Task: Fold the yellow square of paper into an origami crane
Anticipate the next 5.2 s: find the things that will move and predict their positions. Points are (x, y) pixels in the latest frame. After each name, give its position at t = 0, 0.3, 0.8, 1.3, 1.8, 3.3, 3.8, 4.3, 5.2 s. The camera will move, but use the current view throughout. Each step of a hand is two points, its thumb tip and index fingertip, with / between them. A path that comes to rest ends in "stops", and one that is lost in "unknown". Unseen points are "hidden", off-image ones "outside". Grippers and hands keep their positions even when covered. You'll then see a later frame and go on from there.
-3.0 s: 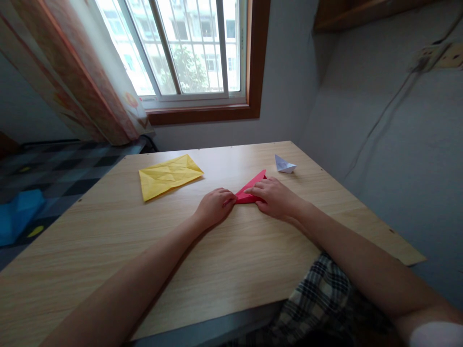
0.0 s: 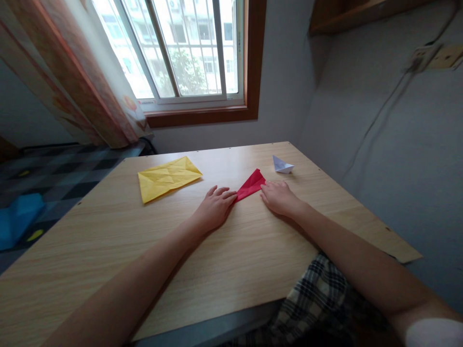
red paper airplane: (250, 186) (250, 185) (249, 189) (249, 195) (248, 199) (249, 197) (252, 192) stops
left hand: (233, 203)/(240, 198) (233, 204)/(240, 198) (226, 203)/(238, 197) (229, 204)/(235, 199) (226, 204)/(235, 200) (231, 211)/(235, 204) (228, 214)/(245, 204) (244, 222)/(250, 206) (243, 219)/(250, 206)
right hand: (261, 193)/(261, 190) (252, 197)/(243, 190) (259, 191)/(255, 186) (254, 193)/(247, 182) (251, 198)/(245, 193) (250, 200)/(251, 204) (253, 205)/(250, 207) (253, 203)/(245, 200) (261, 187)/(260, 178)

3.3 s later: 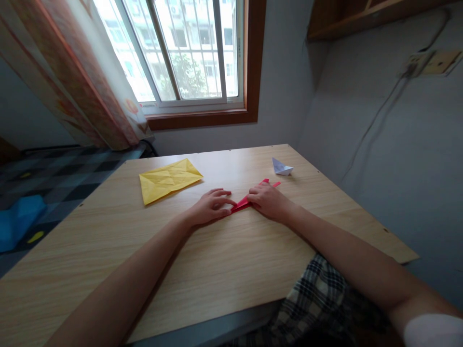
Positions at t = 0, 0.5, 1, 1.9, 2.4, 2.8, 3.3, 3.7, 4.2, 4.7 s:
red paper airplane: (249, 199) (252, 194) (251, 191) (249, 192) (230, 200) (228, 201) (225, 205) (225, 205) (224, 203) (228, 200)
left hand: (231, 212)/(235, 206) (229, 216)/(246, 205) (244, 223)/(251, 207) (243, 220)/(250, 208) (239, 215)/(246, 207) (242, 213)/(244, 205) (240, 210)/(239, 210) (238, 210)/(235, 210) (235, 206)/(230, 207) (231, 193)/(223, 189)
right hand: (251, 201)/(251, 205) (253, 207)/(250, 208) (254, 205)/(245, 201) (261, 189)/(260, 180) (252, 201)/(248, 203) (252, 213)/(248, 207) (252, 208)/(247, 208) (250, 206)/(247, 208) (251, 202)/(249, 205) (251, 191)/(249, 196)

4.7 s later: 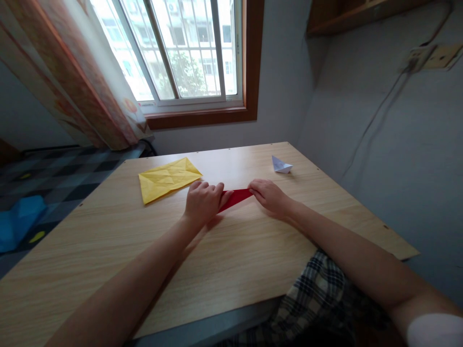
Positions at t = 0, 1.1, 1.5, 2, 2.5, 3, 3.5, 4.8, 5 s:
red paper airplane: (227, 199) (225, 196) (224, 200) (224, 202) (220, 204) (219, 204) (218, 204) (221, 202) (222, 199)
left hand: (230, 191)/(222, 187) (237, 209)/(235, 208) (238, 208)/(242, 200) (243, 209)/(241, 210) (247, 215)/(244, 201) (247, 215)/(243, 199) (247, 215)/(244, 199) (235, 201)/(238, 196) (236, 200)/(239, 190)
right hand: (250, 189)/(249, 194) (255, 197)/(250, 200) (255, 201)/(252, 205) (254, 203)/(252, 208) (259, 194)/(257, 198) (254, 204)/(249, 204) (257, 204)/(254, 203) (257, 196)/(255, 197) (256, 195)/(254, 197)

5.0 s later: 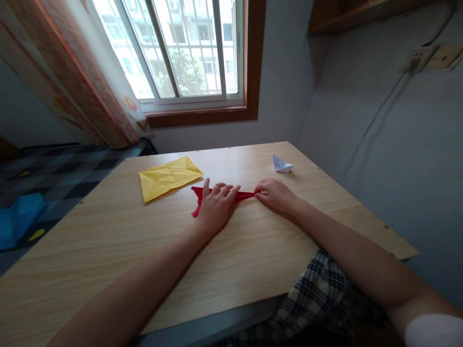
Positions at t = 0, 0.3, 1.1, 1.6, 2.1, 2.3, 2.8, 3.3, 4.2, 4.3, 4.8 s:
red paper airplane: (222, 198) (223, 198) (224, 202) (225, 200) (254, 164) (259, 165) stops
yellow square of paper: (170, 177) (170, 177) (170, 177) (170, 177) (170, 177) (170, 177) (170, 177) (169, 178) (232, 192) (232, 194) (233, 189)
left hand: (236, 199)/(240, 189) (232, 198)/(233, 197) (235, 201)/(234, 203) (232, 199)/(234, 196) (234, 201)/(239, 188) (234, 201)/(239, 189) (234, 202)/(237, 191) (206, 188)/(202, 182) (249, 220)/(255, 208) (252, 224)/(257, 216) (207, 183)/(210, 180)
right hand: (257, 194)/(255, 196) (256, 194)/(255, 197) (253, 197)/(253, 200) (256, 195)/(256, 198) (277, 174)/(276, 176) (279, 175)/(277, 176) (280, 174)/(279, 175) (269, 176)/(268, 179) (261, 189)/(252, 169) (261, 190)/(250, 181) (263, 187)/(254, 186)

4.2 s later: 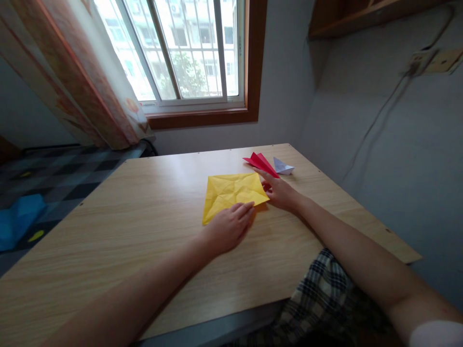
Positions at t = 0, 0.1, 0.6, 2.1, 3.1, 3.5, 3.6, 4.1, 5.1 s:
yellow square of paper: (233, 195) (233, 197) (234, 191) (239, 171) (238, 169) (235, 173) (233, 174) (219, 180) (246, 202)
left hand: (250, 223)/(256, 211) (253, 227)/(258, 218) (208, 185)/(210, 182) (219, 184)/(218, 181) (214, 181)/(211, 182) (211, 183)/(202, 172) (211, 181)/(205, 172) (221, 188)/(220, 179) (232, 200)/(237, 192)
right hand: (261, 192)/(253, 171) (262, 193)/(251, 183) (264, 189)/(255, 188) (265, 175)/(264, 174) (262, 180)/(265, 174) (260, 182)/(262, 169) (259, 183)/(260, 172) (247, 192)/(243, 189) (253, 189)/(249, 187)

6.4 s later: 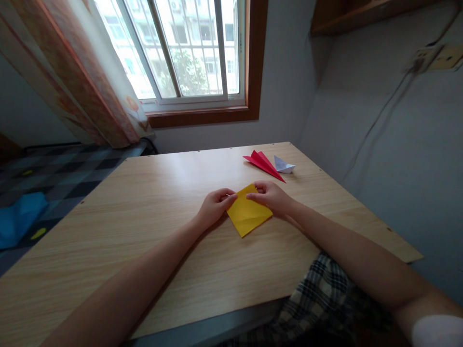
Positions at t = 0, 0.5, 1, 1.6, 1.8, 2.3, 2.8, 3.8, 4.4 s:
yellow square of paper: (249, 209) (238, 188) (238, 182) (243, 180) (242, 183) (242, 186) (237, 184) (243, 187) (245, 195)
left hand: (239, 196)/(238, 200) (230, 188)/(225, 180) (236, 194)/(233, 187) (228, 185)/(230, 188) (226, 183)/(227, 184) (228, 190)/(223, 176) (226, 185)/(227, 190) (232, 195)/(234, 189) (241, 213)/(242, 200)
right hand: (245, 197)/(248, 196) (248, 187)/(255, 188) (249, 185)/(255, 185) (256, 177)/(258, 181) (256, 179)/(258, 182) (254, 180)/(257, 185) (261, 168)/(253, 184) (253, 186)/(255, 181) (260, 183)/(260, 180)

